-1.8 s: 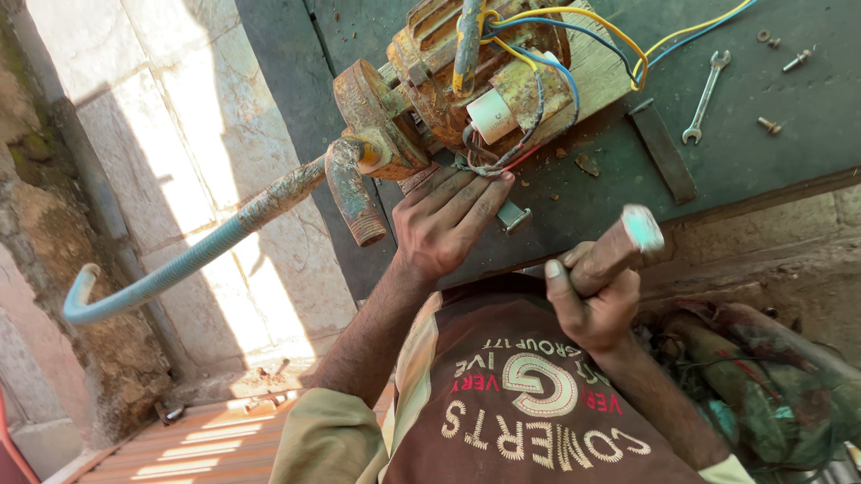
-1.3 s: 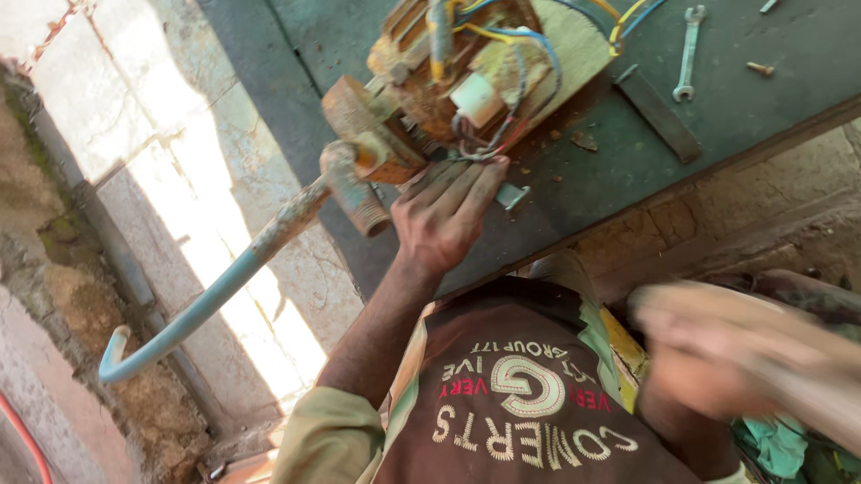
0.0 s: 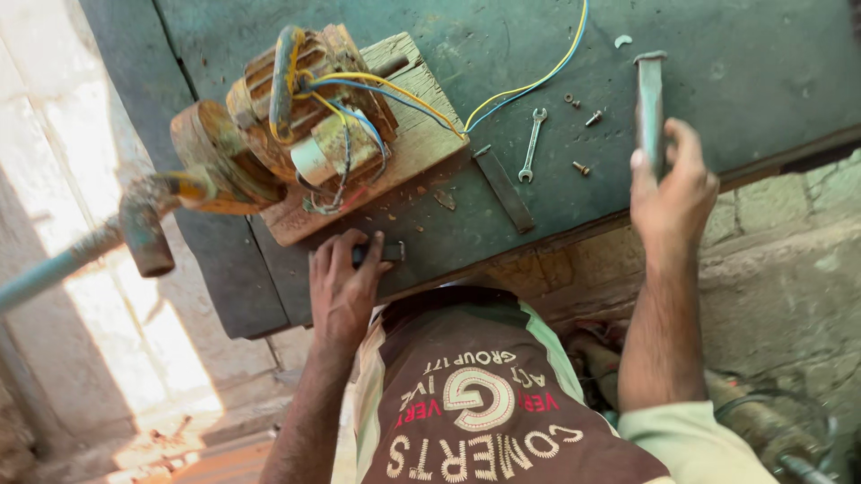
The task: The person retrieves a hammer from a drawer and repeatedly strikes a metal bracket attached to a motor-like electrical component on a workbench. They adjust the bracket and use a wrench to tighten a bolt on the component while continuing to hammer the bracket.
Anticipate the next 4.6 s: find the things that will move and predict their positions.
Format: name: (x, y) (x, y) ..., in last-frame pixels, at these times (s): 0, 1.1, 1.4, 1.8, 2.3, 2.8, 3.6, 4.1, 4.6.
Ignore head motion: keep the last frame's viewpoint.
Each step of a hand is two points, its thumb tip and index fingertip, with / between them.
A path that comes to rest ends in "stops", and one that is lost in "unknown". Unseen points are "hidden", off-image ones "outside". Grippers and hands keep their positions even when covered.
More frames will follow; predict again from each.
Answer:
thick steel bar used as a hammer: (650, 114) (608, 147) stops
small silver wrench: (533, 145) (560, 154) (516, 190) (263, 240) hidden hidden hidden (325, 239) hidden
left hand: (387, 266)/(379, 234) (171, 326)/(158, 318) (90, 230)/(123, 191) (138, 183)/(227, 164) (138, 177)/(217, 162) (206, 181)/(224, 159) (205, 176)/(232, 162) (213, 177)/(232, 162) (197, 180)/(224, 164)
right hand: (637, 153)/(669, 123) (562, 179)/(584, 150) (535, 199)/(541, 198) (312, 241)/(322, 226) (316, 222)/(324, 219) (337, 231)/(343, 223) (329, 215)/(346, 227) (328, 205)/(317, 210) (310, 205)/(311, 217)

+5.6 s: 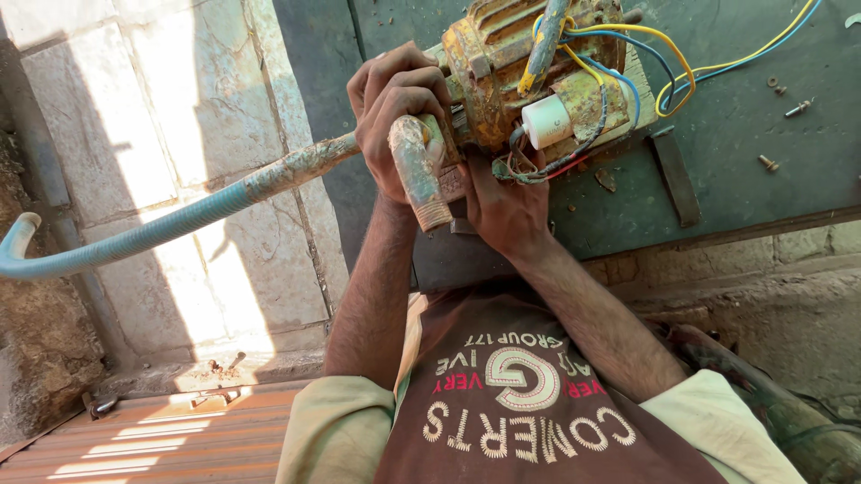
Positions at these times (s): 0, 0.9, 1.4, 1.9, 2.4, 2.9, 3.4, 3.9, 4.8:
small flat steel chisel: (463, 226) (463, 226) (463, 226) (463, 226) (522, 243) (521, 233) (525, 229) (522, 255) (476, 248)
small silver wrench: hidden (474, 162) (489, 169) (588, 220) (602, 218) stops
rusty motor pump with hose and wooden base: (522, 87) (522, 87) (522, 87) (522, 87) (522, 87) (522, 87) (522, 87) (522, 87) (552, 86)
dark flat steel bar: (675, 176) (675, 176) (675, 176) (675, 176) (675, 176) (697, 183) (713, 183) (723, 186) (723, 186)
left hand: (442, 114)/(438, 114) (435, 117)/(435, 107) (436, 119)/(439, 103) (440, 112)/(444, 96) (519, 261)/(516, 232) (518, 242)/(520, 217) (519, 238)/(518, 216) (518, 257)/(532, 226) (505, 280)/(506, 254)
right hand: (461, 164)/(468, 149) (490, 183)/(503, 169) (506, 186)/(511, 173) (609, 229)/(624, 223) (661, 208)/(697, 180) (702, 188)/(704, 182) (723, 181)/(724, 178) unknown

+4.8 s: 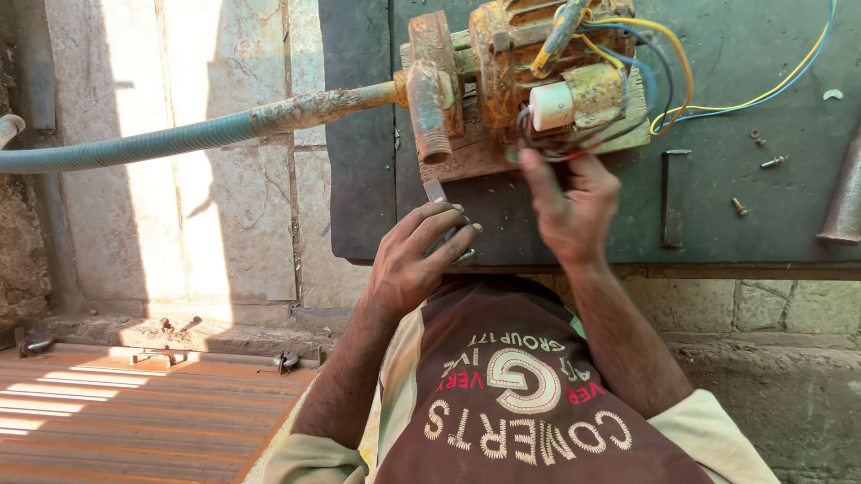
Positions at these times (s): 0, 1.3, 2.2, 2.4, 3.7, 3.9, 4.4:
small flat steel chisel: (448, 219) (444, 220) (438, 224) (437, 224) (498, 190) (496, 189) (491, 182)
left hand: (471, 257)/(475, 227) (464, 250)/(466, 225) (458, 246)/(458, 225) (456, 246)/(458, 225) (511, 237)/(537, 213) (512, 234)/(533, 208) (518, 220)/(530, 195)
right hand: (525, 154)/(527, 146) (663, 89)/(715, 63) (548, 157)/(641, 98) (528, 154)/(655, 103) (650, 187)/(668, 180) (664, 207)/(679, 203) (693, 216)/(705, 212)

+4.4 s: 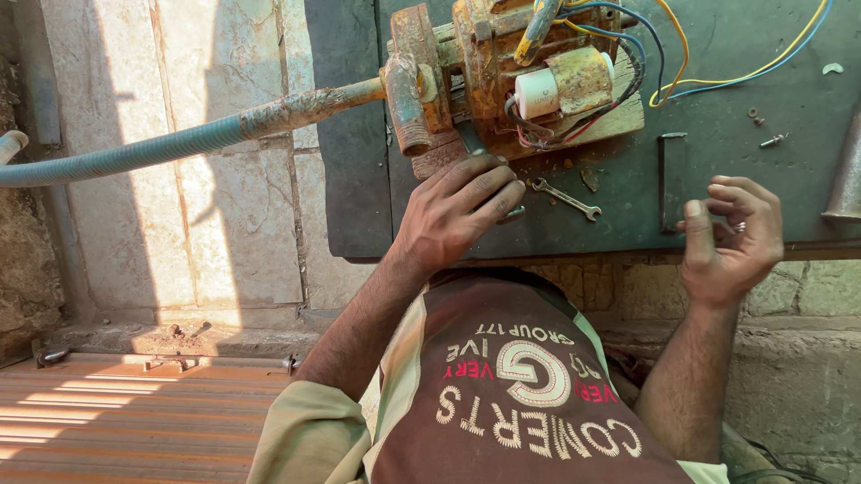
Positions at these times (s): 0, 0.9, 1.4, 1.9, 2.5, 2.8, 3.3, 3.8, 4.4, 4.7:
thick steel bar used as a hammer: (848, 172) outside (623, 286) (605, 264) (688, 342) (548, 229) (576, 245) (568, 245) (555, 230) (581, 240)
small flat steel chisel: (490, 169) (499, 159) (503, 161) (508, 164) (513, 167) (514, 153) (502, 164) (500, 160) (509, 175) (509, 176)
left hand: (512, 207)/(522, 181) (510, 186)/(527, 162) (510, 184)/(526, 162) (511, 184)/(527, 157) (508, 180)/(532, 155) (509, 186)/(531, 158) (507, 194)/(529, 167) (507, 189)/(527, 163) (504, 187)/(528, 161) (500, 186)/(524, 163)
right hand: (702, 199)/(715, 195) outside/(848, 182) (581, 275)/(602, 268) (556, 263)/(576, 261) (597, 289)/(590, 300) (507, 256)/(517, 261) (524, 269)/(533, 276) (521, 275)/(531, 283) (501, 248)/(509, 259) (515, 259)/(520, 266)

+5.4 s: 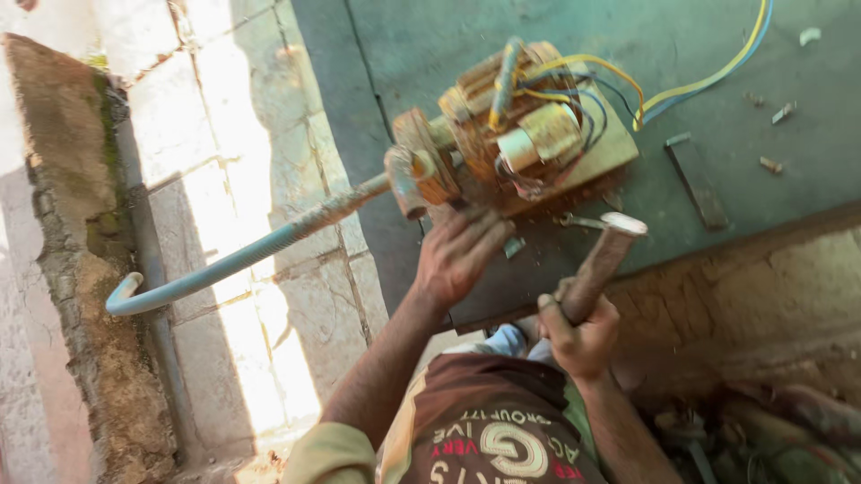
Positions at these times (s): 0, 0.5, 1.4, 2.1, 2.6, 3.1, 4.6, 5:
thick steel bar used as a hammer: (597, 269) (605, 277) (592, 303) (584, 302) (583, 298) (530, 260) (570, 290) (581, 291)
small flat steel chisel: (488, 226) (499, 250) (489, 228) (489, 226) (502, 228) (501, 223) stops
left hand: (490, 246)/(505, 222) (508, 270)/(521, 245) (506, 247)/(518, 225) (503, 247)/(516, 223) (493, 242)/(508, 216) (494, 231)/(506, 207) (503, 245)/(517, 222) (501, 241)/(512, 215)
right hand: (544, 301)/(551, 309) (554, 304)/(565, 312) (549, 335)/(557, 339) (541, 333)/(552, 334) (541, 331)/(550, 334) (512, 288)/(519, 292) (533, 322)/(542, 327) (544, 320)/(551, 330)

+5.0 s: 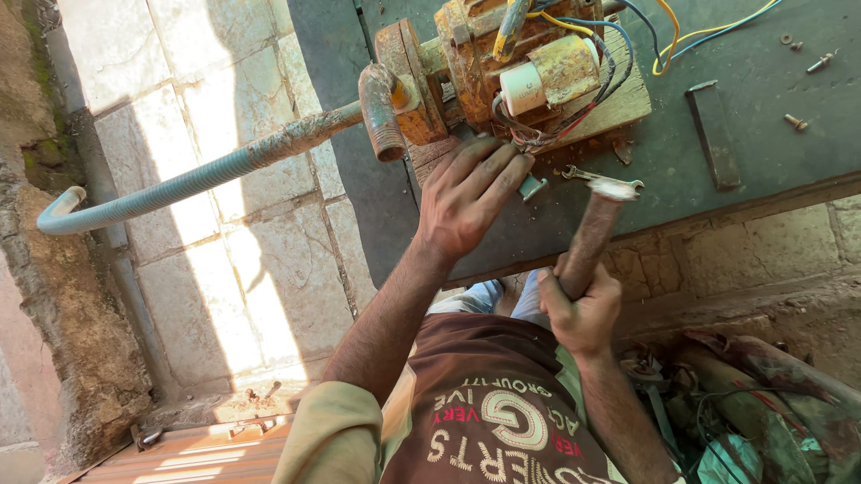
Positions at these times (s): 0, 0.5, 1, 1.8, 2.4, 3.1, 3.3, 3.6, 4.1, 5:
thick steel bar used as a hammer: (591, 239) (535, 220) (610, 235) (595, 241) (541, 205) (618, 237) (624, 233) (618, 234) (771, 250) (663, 252)
small flat steel chisel: (503, 160) (501, 174) (499, 188) (498, 158) (502, 155) (507, 166) (502, 164) (505, 164) (510, 162) (499, 203)
left hand: (508, 182)/(524, 151) (503, 184)/(516, 161) (512, 214)/(528, 187) (509, 182)/(523, 151) (489, 176)/(506, 151) (520, 191)/(538, 161) (516, 189)/(531, 160) (519, 189)/(534, 160) (508, 170)/(522, 144) (512, 229)/(527, 203)
right hand: (547, 270)/(555, 280) (512, 243)/(520, 248) (544, 273)/(557, 277) (541, 277)/(550, 284) (521, 250)/(529, 251) (567, 276)/(576, 280) (571, 274)/(581, 279) (567, 274)/(577, 279) (656, 279)/(648, 281) (607, 280)/(618, 289)

